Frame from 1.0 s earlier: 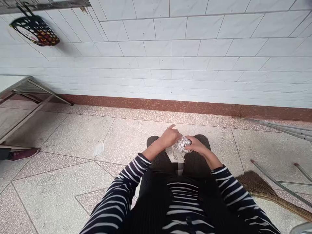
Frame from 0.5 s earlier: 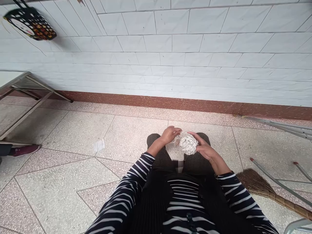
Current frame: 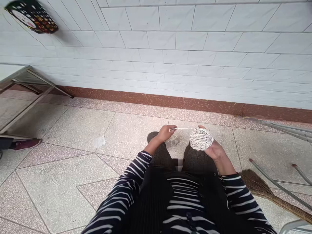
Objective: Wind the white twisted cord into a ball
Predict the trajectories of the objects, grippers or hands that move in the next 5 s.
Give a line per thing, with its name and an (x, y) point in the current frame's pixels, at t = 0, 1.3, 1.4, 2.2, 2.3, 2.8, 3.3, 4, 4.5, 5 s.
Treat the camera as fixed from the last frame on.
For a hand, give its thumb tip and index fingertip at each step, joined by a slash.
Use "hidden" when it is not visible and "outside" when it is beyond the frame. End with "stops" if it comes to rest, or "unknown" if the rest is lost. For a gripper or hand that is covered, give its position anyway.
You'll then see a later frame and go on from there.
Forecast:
ball of white twisted cord: (201, 139) (198, 128) (195, 123) (208, 107) (202, 115) (194, 141) (223, 121) (258, 118) (206, 114) (222, 113)
left hand: (175, 130)/(178, 130) (190, 138)/(191, 135) (191, 134)/(191, 136) (186, 143)/(181, 150) (185, 138)/(180, 145) (181, 130)/(181, 132) (178, 131)/(178, 133) (158, 123)/(160, 124) (190, 132)/(191, 133) (178, 135)/(180, 137)
right hand: (205, 146)/(199, 126) (199, 135)/(198, 117) (197, 130)/(198, 113) (203, 115)/(214, 103) (197, 123)/(204, 111) (199, 145)/(192, 131) (227, 126)/(225, 112) (265, 122)/(262, 108) (210, 119)/(210, 107) (225, 118)/(225, 108)

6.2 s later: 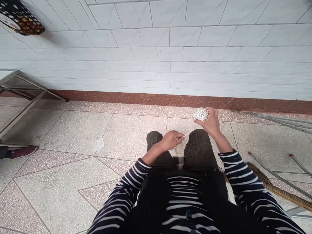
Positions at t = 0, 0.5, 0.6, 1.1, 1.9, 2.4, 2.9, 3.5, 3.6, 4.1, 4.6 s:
ball of white twisted cord: (200, 114) (194, 133) (199, 129) (195, 118) (187, 140) (190, 143) (190, 149) (195, 152) (191, 152) (194, 152) (205, 155)
left hand: (184, 138)/(184, 142) (181, 125)/(182, 127) (181, 127)/(182, 130) (186, 136)/(185, 140) (182, 130)/(185, 130) (182, 133)/(182, 128) (188, 136)/(190, 133) (181, 133)/(182, 134) (185, 138)/(186, 138) (172, 122)/(174, 124) (165, 148)/(171, 146)
right hand: (195, 122)/(203, 110) (199, 140)/(194, 125) (203, 135)/(198, 120) (192, 125)/(198, 112) (190, 144)/(187, 133) (194, 146)/(187, 135) (194, 152)/(186, 141) (198, 155)/(188, 143) (197, 155)/(185, 144) (195, 152)/(184, 142) (204, 156)/(191, 143)

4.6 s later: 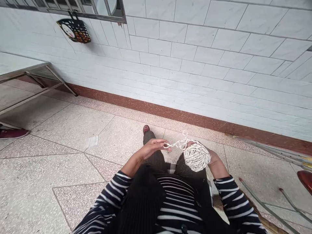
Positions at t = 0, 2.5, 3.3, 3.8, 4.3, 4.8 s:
ball of white twisted cord: (196, 157) hidden (189, 143) (196, 140) (201, 136) (199, 136)
left hand: (164, 142)/(169, 143) (157, 110)/(158, 114) (189, 133)/(190, 135) (188, 125)/(187, 126) (186, 122)/(185, 124) (186, 124)/(187, 125)

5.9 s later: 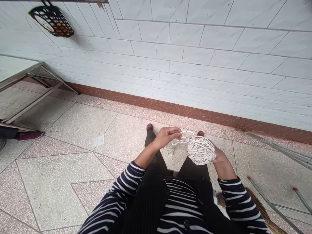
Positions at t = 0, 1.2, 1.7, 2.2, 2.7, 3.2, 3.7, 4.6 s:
ball of white twisted cord: (201, 150) (198, 147) (199, 153) (204, 152) (210, 151) (207, 149) (214, 150) (212, 152)
left hand: (181, 135)/(183, 135) (183, 143)/(187, 139) (186, 142)/(187, 144) (169, 127)/(171, 129) (164, 125)/(166, 127) (186, 137)/(188, 138) (164, 130)/(166, 133) (164, 121)/(166, 128)
right hand: (205, 149)/(196, 138) (206, 146)/(192, 135) (206, 161)/(191, 141) unknown

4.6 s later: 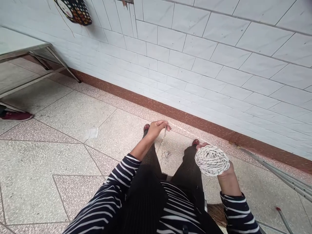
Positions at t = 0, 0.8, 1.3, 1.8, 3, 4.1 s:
ball of white twisted cord: (212, 160) (192, 157) (204, 153) (243, 131) (206, 126) (217, 116)
left hand: (169, 122)/(170, 129) (165, 106)/(165, 111) (172, 107)/(169, 115) (161, 125)/(159, 129) (189, 132)/(182, 138) (186, 137)/(182, 142)
right hand: (212, 154)/(200, 144) (195, 158)/(190, 147) (203, 153)/(205, 147) (240, 134)/(251, 128) (204, 132)/(211, 121) (212, 123)/(221, 110)

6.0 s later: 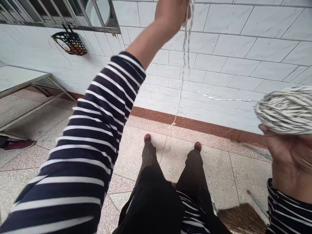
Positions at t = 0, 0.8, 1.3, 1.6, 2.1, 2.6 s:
ball of white twisted cord: (287, 110) (196, 138) (193, 146) (193, 147) (196, 147) hidden
left hand: outside/(186, 21) (187, 140)/(189, 130) (184, 141)/(187, 143) (182, 142)/(185, 144) (181, 156)/(179, 162) (180, 161)/(177, 166)
right hand: (279, 125)/(305, 110) (199, 142)/(199, 132) (195, 152)/(196, 138) (195, 155)/(196, 137) (195, 152)/(200, 139) unknown

